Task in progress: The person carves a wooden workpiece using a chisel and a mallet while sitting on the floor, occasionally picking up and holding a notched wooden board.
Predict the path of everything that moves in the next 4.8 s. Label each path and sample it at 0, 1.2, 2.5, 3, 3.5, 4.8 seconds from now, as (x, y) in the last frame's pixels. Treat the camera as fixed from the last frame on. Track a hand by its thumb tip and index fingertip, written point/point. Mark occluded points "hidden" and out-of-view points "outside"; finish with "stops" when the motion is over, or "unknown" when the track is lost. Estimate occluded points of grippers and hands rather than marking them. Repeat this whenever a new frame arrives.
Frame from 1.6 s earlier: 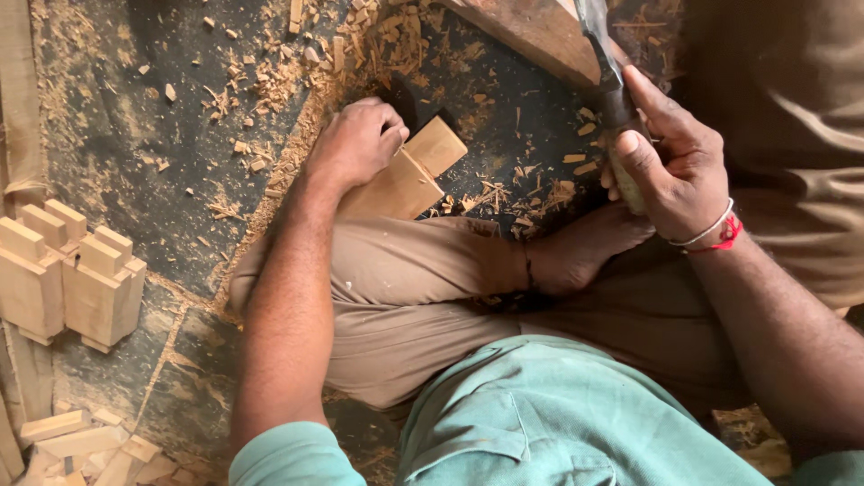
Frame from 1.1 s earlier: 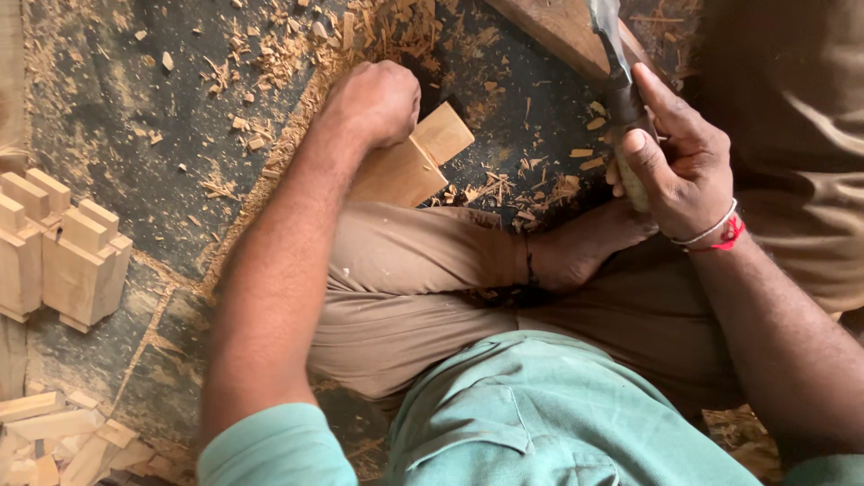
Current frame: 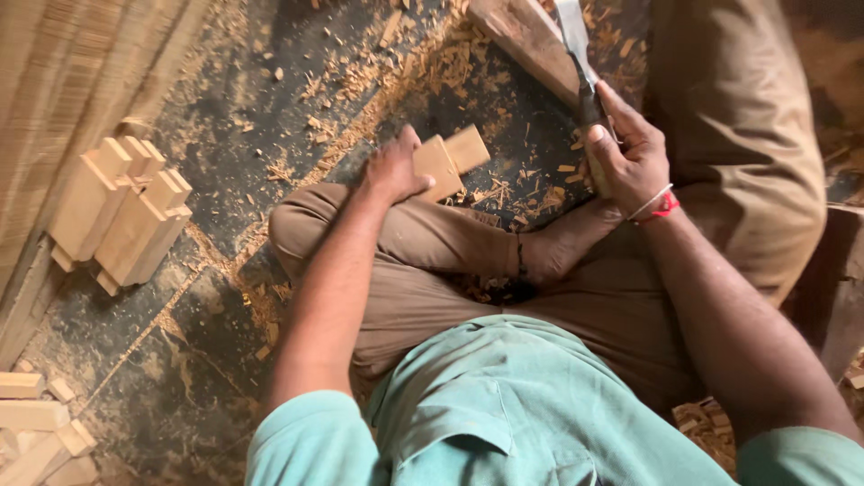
wooden-handled chisel: (586, 88) (547, 95) (409, 112) (418, 114) (424, 120) (372, 86)
notched wooden board: (427, 170) (382, 175) stops
wedge-shaped wooden mallet: (532, 51) (532, 51) (564, 61) (538, 79) (487, 112) (570, 108)
left hand: (434, 188)/(413, 144) (453, 165)/(430, 83) (438, 113)/(410, 98) (444, 115)/(418, 100) (447, 128)/(426, 117) (430, 69)/(435, 87)
right hand: (590, 128)/(597, 79) (549, 120)/(533, 111) (577, 87)/(593, 60) (546, 172)/(563, 112) (546, 225)/(548, 124) (578, 232)/(613, 147)

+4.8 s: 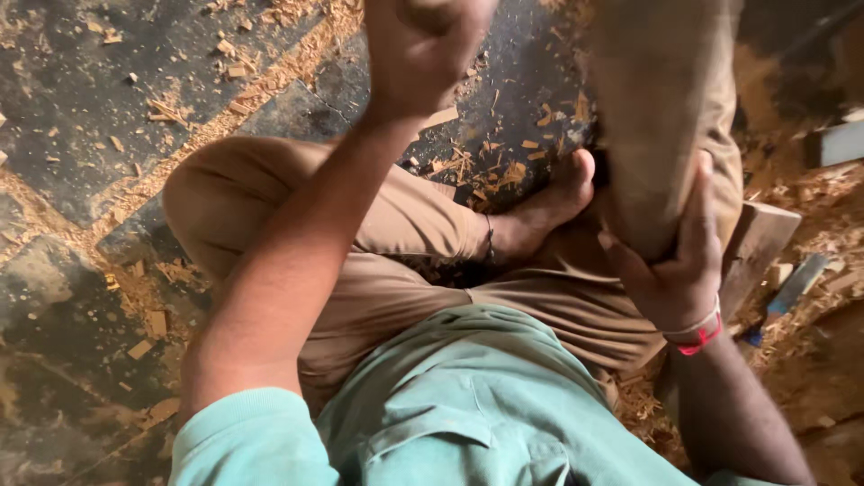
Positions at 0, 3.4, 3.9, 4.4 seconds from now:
wooden-handled chisel: (429, 12) hidden hidden (454, 41)
wedge-shaped wooden mallet: (661, 108) (731, 147) stops
left hand: (515, 15)/(507, 39) (457, 103)/(472, 94) (471, 114)/(481, 93) (504, 60)/(488, 49)

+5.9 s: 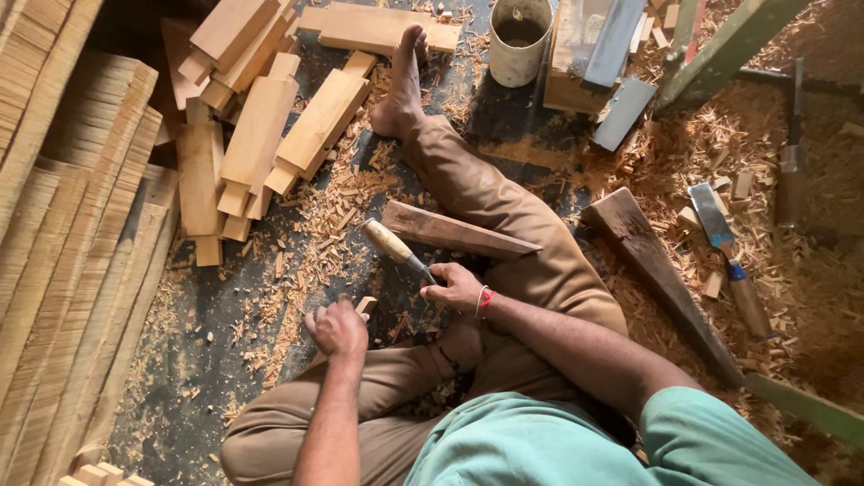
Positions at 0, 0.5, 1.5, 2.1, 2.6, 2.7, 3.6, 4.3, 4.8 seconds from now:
wooden-handled chisel: (408, 257) (406, 256) (466, 233) (475, 221) (475, 221) (479, 220) (491, 210) (491, 201) (455, 215)
notched wooden board: (351, 324) (350, 320) (321, 291) (343, 305) (339, 306) (347, 317) (367, 329) (373, 304) (378, 308)
left hand: (356, 315)/(345, 311) (348, 320)/(347, 321) (204, 318)/(208, 296) (224, 365)/(242, 342) (175, 403)/(215, 352) (167, 432)/(222, 362) (210, 385)/(238, 386) (292, 362)/(294, 340) (369, 350)/(343, 301)
right hand: (424, 292)/(426, 291) (422, 291)/(426, 290) (469, 260)/(458, 255) (485, 253)/(461, 250) (480, 242)/(457, 242) (484, 239)/(462, 245) (484, 250)/(476, 239) (474, 240)/(467, 229) (453, 265)/(446, 253)

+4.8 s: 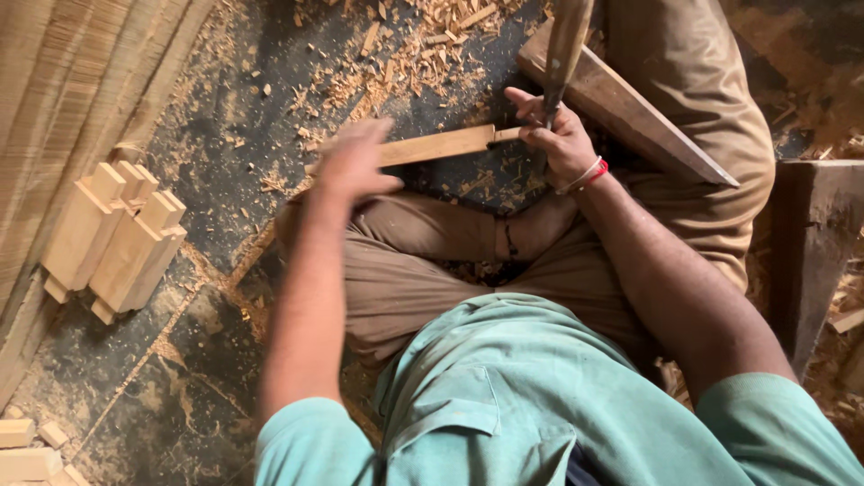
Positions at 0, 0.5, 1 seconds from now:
wooden-handled chisel: (559, 74) (594, 82) (584, 73)
notched wooden board: (421, 147) (399, 131) (407, 148)
left hand: (394, 187)/(387, 124) (390, 142)/(387, 136) (404, 180)/(374, 159)
right hand: (524, 136)/(523, 117) (550, 132)/(545, 111) (544, 136)/(538, 115)

